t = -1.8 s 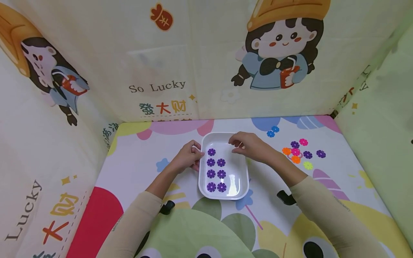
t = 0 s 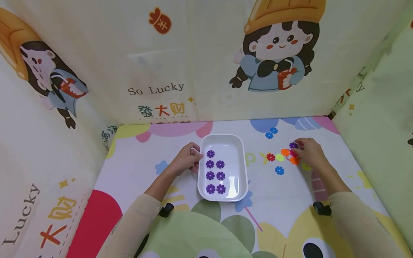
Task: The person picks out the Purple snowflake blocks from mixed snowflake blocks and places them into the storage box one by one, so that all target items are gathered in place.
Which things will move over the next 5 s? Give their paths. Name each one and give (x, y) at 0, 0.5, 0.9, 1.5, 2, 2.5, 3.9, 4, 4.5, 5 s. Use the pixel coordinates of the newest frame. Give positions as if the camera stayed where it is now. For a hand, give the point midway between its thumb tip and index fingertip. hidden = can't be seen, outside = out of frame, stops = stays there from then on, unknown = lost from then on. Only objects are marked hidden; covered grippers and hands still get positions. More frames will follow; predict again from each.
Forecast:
purple snowflake block: (294, 145) (293, 146) (292, 145) (292, 145) (292, 144) (291, 144) (265, 144) (262, 144) (248, 150) (237, 157)
right hand: (295, 147) (295, 147) (296, 147) (295, 146) (294, 145) (293, 144) (267, 143) (265, 144) (249, 150) (237, 158)

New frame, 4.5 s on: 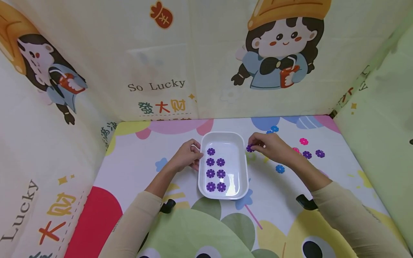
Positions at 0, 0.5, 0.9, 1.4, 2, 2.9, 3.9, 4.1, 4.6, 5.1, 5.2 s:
purple snowflake block: (250, 148) (239, 155) (233, 164) (231, 173) (230, 180) (231, 185) stops
right hand: (251, 149) (238, 156) (232, 166) (228, 175) (228, 182) (230, 185) (229, 186) (227, 184) (227, 173) (242, 158) (246, 156)

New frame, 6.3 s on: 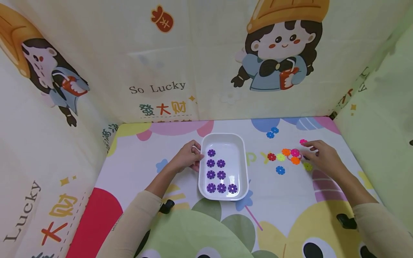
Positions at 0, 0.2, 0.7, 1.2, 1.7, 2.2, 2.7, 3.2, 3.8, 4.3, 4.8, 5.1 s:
purple snowflake block: (307, 156) (307, 156) (307, 156) (308, 155) (307, 155) (307, 155) (305, 154) (295, 152) (272, 151) (250, 151) (237, 160) (233, 163)
right hand: (305, 151) (308, 155) (309, 158) (310, 158) (311, 157) (311, 156) (309, 155) (296, 153) (273, 151) (251, 152) (236, 162) (232, 165)

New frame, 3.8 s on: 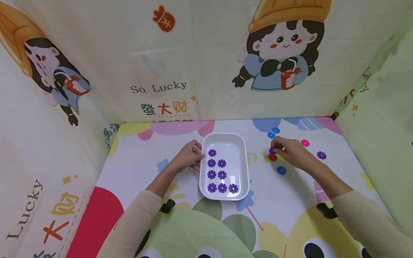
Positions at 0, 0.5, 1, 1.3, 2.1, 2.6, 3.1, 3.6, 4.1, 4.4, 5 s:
purple snowflake block: (273, 151) (251, 151) (238, 160) (233, 163) (232, 170) (231, 172) stops
right hand: (274, 151) (252, 152) (237, 162) (233, 165) (228, 172) (228, 173) (228, 175) (229, 176) (229, 176) (228, 175) (238, 161)

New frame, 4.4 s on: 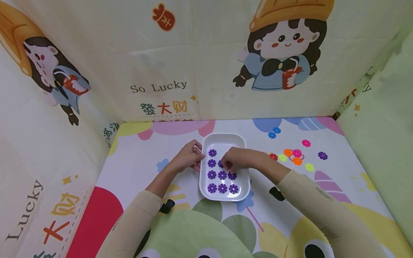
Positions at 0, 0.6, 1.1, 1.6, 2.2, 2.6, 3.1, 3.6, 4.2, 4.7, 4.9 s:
purple snowflake block: (323, 156) (323, 156) (323, 156) (323, 156) (323, 156) (323, 156) (323, 155) (323, 154) (322, 154) (313, 150) (307, 149)
right hand: (228, 175) (238, 161) (263, 150) (295, 149) (317, 148) (325, 154) (327, 156) (328, 157) (326, 156) (316, 152) (310, 150)

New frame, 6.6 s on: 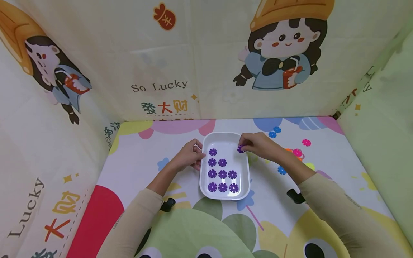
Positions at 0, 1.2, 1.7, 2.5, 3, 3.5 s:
purple snowflake block: (241, 149) (230, 156) (231, 159) stops
right hand: (240, 150) (228, 158) (229, 160) (229, 162) (227, 161) (230, 148)

